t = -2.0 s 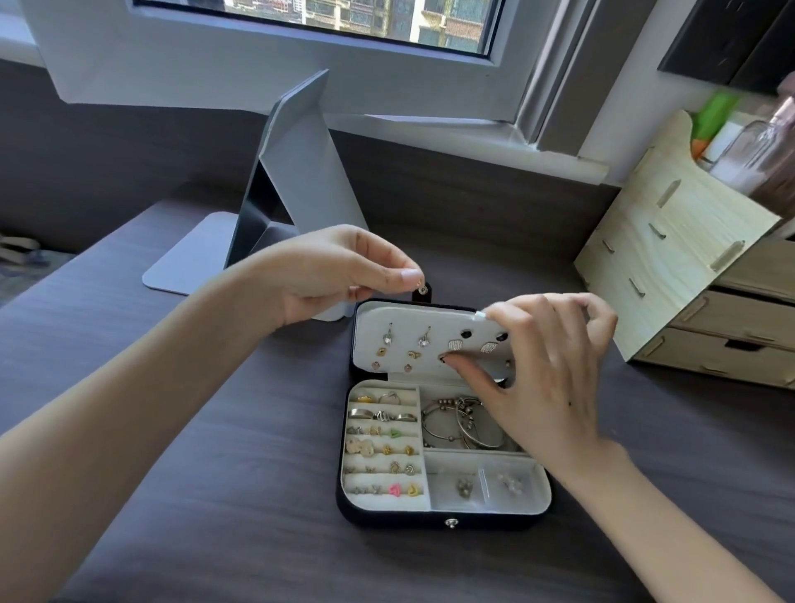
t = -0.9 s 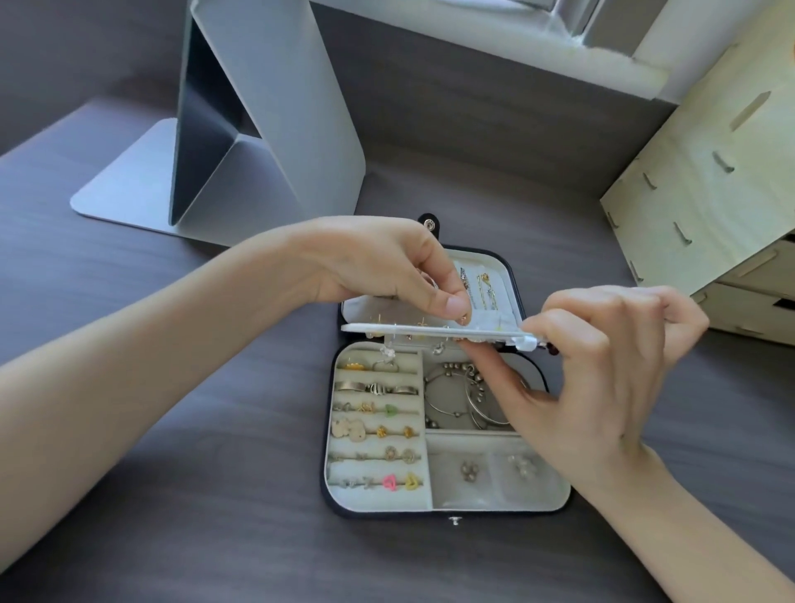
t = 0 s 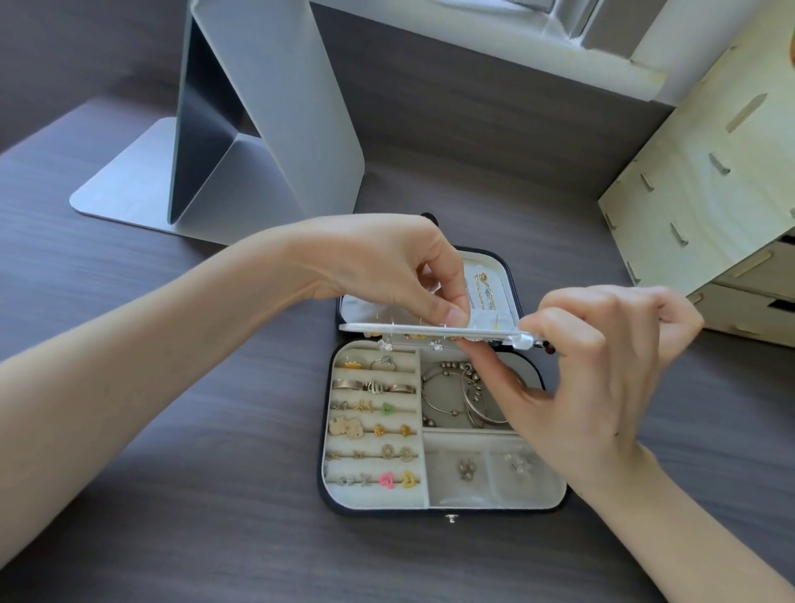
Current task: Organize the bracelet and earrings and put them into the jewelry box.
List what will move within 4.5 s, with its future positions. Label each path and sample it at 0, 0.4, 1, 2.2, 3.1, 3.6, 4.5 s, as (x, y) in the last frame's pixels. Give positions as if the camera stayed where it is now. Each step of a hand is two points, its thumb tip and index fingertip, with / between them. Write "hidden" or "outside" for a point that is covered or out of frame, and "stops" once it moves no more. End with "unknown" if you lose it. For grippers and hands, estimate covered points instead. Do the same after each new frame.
black jewelry box: (441, 412) (441, 410) (454, 402) (462, 408) stops
black clover earring: hidden hidden hidden (491, 241) (454, 283) (497, 317) (492, 309)
left hand: (474, 328)/(464, 326) (473, 316)/(466, 328) (460, 248)/(478, 249) (506, 257)/(493, 257) (471, 279)/(460, 283) (458, 211)/(455, 229) (468, 210)/(459, 232)
right hand: (475, 318)/(533, 309) (475, 317)/(533, 308) (512, 286)/(579, 217) (480, 248)/(483, 233) (463, 278)/(449, 281) (513, 297)/(513, 307) (495, 288)/(561, 224)

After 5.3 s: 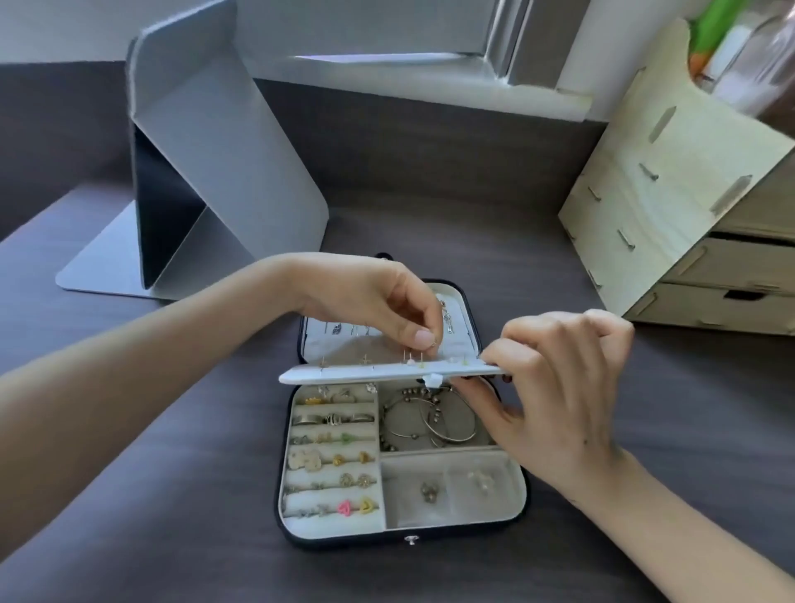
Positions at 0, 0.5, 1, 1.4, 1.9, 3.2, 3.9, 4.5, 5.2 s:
black jewelry box: (400, 435) (395, 432) (392, 432) (390, 433) (389, 434) (402, 424) (403, 426) (403, 436) (401, 452)
left hand: (436, 345)/(434, 356) (440, 348)/(433, 359) (438, 347)/(432, 357) (441, 347)/(434, 357) (447, 355)/(436, 357) (344, 294)/(335, 302) (363, 215)/(374, 245) (373, 230)/(378, 234) (362, 233)/(372, 220)
right hand: (457, 350)/(491, 343) (458, 343)/(492, 342) (456, 345)/(493, 340) (455, 347)/(492, 339) (456, 349)/(490, 339) (440, 330)/(458, 266) (462, 242)/(416, 219) (427, 231)/(399, 212) (416, 255)/(442, 244)

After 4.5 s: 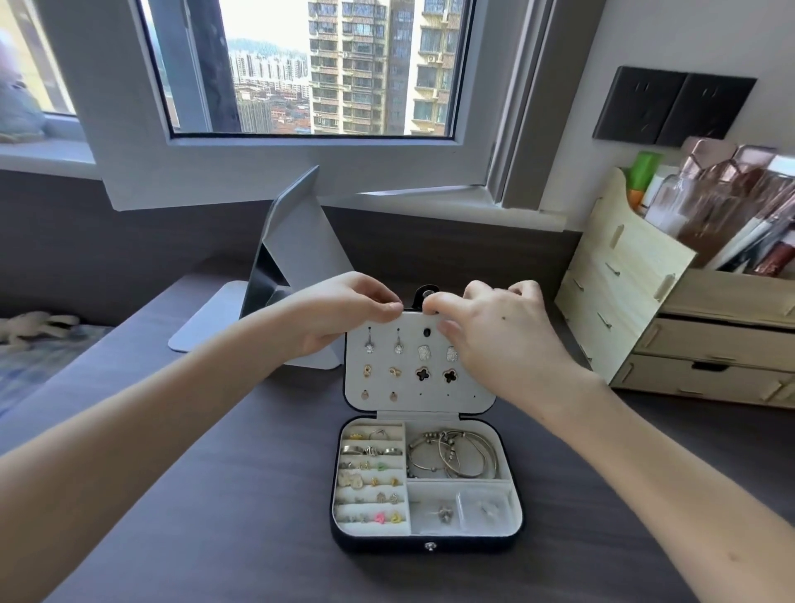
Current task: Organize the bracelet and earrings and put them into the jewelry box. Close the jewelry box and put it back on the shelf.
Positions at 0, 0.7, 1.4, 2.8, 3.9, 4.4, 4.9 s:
black jewelry box: (425, 448) (425, 448) (427, 472) (454, 405) (457, 409) (603, 275) outside
left hand: (405, 308)/(408, 311) (398, 309)/(404, 302) (403, 526)/(410, 496) (428, 446)/(446, 396) (409, 439)/(408, 385) (524, 290)/(534, 234) outside
right hand: (442, 308)/(422, 297) (434, 324)/(451, 316) (459, 488)/(455, 518) (449, 453)/(454, 395) (492, 459)/(511, 382) (638, 345)/(688, 262) outside

